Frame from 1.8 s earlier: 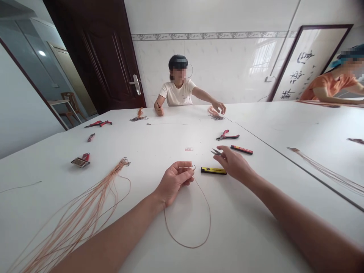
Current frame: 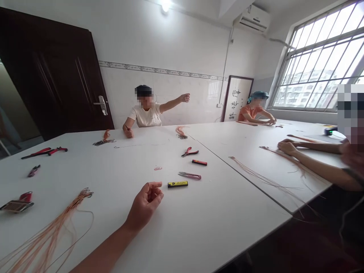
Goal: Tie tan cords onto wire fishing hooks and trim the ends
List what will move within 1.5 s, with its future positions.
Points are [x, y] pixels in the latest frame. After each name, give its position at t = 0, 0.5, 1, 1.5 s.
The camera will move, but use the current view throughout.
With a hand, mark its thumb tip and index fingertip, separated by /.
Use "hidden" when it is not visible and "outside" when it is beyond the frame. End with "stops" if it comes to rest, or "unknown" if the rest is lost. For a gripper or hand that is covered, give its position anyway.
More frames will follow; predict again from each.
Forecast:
left hand: [163, 195]/[162, 187] [167, 193]/[164, 186] [163, 198]/[164, 193] [162, 203]/[163, 197]

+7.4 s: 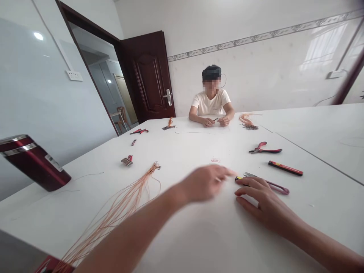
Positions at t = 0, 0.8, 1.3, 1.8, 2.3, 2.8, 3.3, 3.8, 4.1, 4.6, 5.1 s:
pink-handled thread snips: [268, 184] [268, 184] [268, 184] [268, 184] [268, 184] [268, 184] [268, 184] [268, 184] [268, 184] [268, 184] [266, 176]
fishing hook with tan cord: hidden hidden hidden hidden [172, 143] [146, 113] [101, 61] [245, 182] [241, 181] [242, 184] [232, 176]
right hand: [241, 198]/[237, 197] [239, 196]/[237, 197] [242, 198]/[239, 199] [242, 198]/[239, 199] [245, 193]/[241, 195] [245, 195]/[241, 197] [244, 196]/[240, 197] [249, 188]/[242, 186] [245, 184]/[242, 185] [247, 184]/[246, 189] [260, 174]/[258, 170]

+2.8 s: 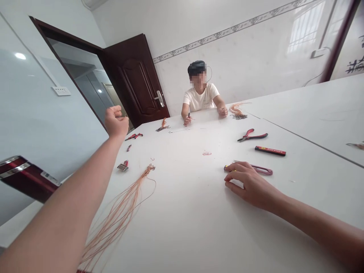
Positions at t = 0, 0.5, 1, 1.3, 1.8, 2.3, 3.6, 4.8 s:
pink-handled thread snips: [256, 168] [256, 168] [256, 168] [256, 168] [256, 168] [250, 162] [227, 166] [250, 162]
fishing hook with tan cord: [129, 119] [74, 78] [223, 171] [221, 170] [224, 172] [215, 167] [218, 167] [218, 169]
right hand: [229, 183]/[227, 185] [228, 183]/[225, 185] [227, 176]/[223, 175] [225, 172]/[223, 174] [228, 172]/[228, 177] [243, 161]/[242, 157] [229, 171]/[222, 161] [239, 163]/[238, 157]

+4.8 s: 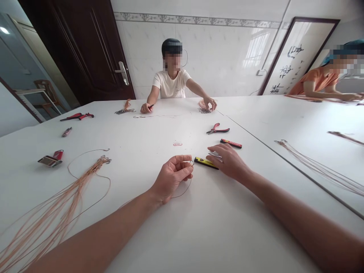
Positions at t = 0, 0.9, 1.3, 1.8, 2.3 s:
yellow lighter: [206, 163] [207, 171] [205, 171] [202, 166] hidden
pink-handled thread snips: [219, 156] [227, 158] stops
right hand: [209, 157]/[208, 151] [205, 158]/[207, 179] [202, 161]/[208, 178] [202, 162]/[208, 175] [201, 165]/[198, 169]

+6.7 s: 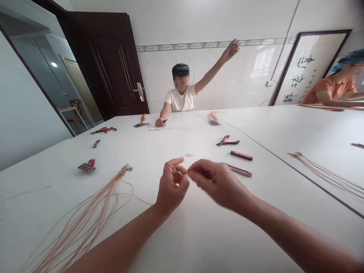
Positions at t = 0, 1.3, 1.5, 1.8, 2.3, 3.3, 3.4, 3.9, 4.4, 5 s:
yellow lighter: hidden [229, 175] [229, 175] [229, 175] [229, 175] [229, 175] [229, 175] [229, 175] [213, 175] [207, 177]
pink-handled thread snips: [238, 171] [238, 171] [238, 171] [238, 171] [228, 164] [195, 174] [196, 174] [228, 161] [229, 163] [231, 166]
fishing hook with tan cord: [187, 172] [196, 178] [195, 177] [196, 175] [192, 173] stops
left hand: [187, 178]/[182, 163] [196, 180]/[193, 171] [196, 179]/[192, 170] [194, 177]/[190, 169] [192, 176]/[189, 168] [191, 175]/[192, 169] [191, 175]/[192, 170] [192, 176]/[192, 170] [192, 175]/[190, 169] [192, 175]/[190, 168]
right hand: [193, 171]/[195, 180] [198, 175]/[198, 179] [198, 177]/[198, 181] [202, 173]/[202, 176] [230, 166]/[234, 168] [198, 179]/[194, 174] [200, 176]/[196, 172] [223, 162]/[225, 162] [210, 178]/[213, 179] [203, 167]/[201, 175]

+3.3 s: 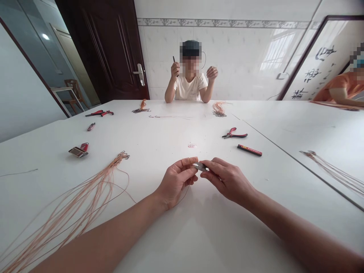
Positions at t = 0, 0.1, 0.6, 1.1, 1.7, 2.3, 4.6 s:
yellow lighter: [242, 171] [242, 171] [242, 171] [222, 170] [218, 172] [213, 176] [222, 169]
pink-handled thread snips: [203, 168] [204, 167] [237, 155] [239, 158] [242, 161] stops
left hand: [197, 168]/[198, 161] [197, 168]/[198, 162] [198, 170]/[198, 162] [198, 168]/[195, 161] [198, 168]/[195, 160] [200, 169]/[197, 163] [210, 183]/[210, 174]
right hand: [205, 173]/[199, 167] [207, 170]/[201, 165] [231, 156]/[233, 156] [216, 172]/[219, 173] [212, 160]/[207, 169] [207, 163]/[216, 183] unknown

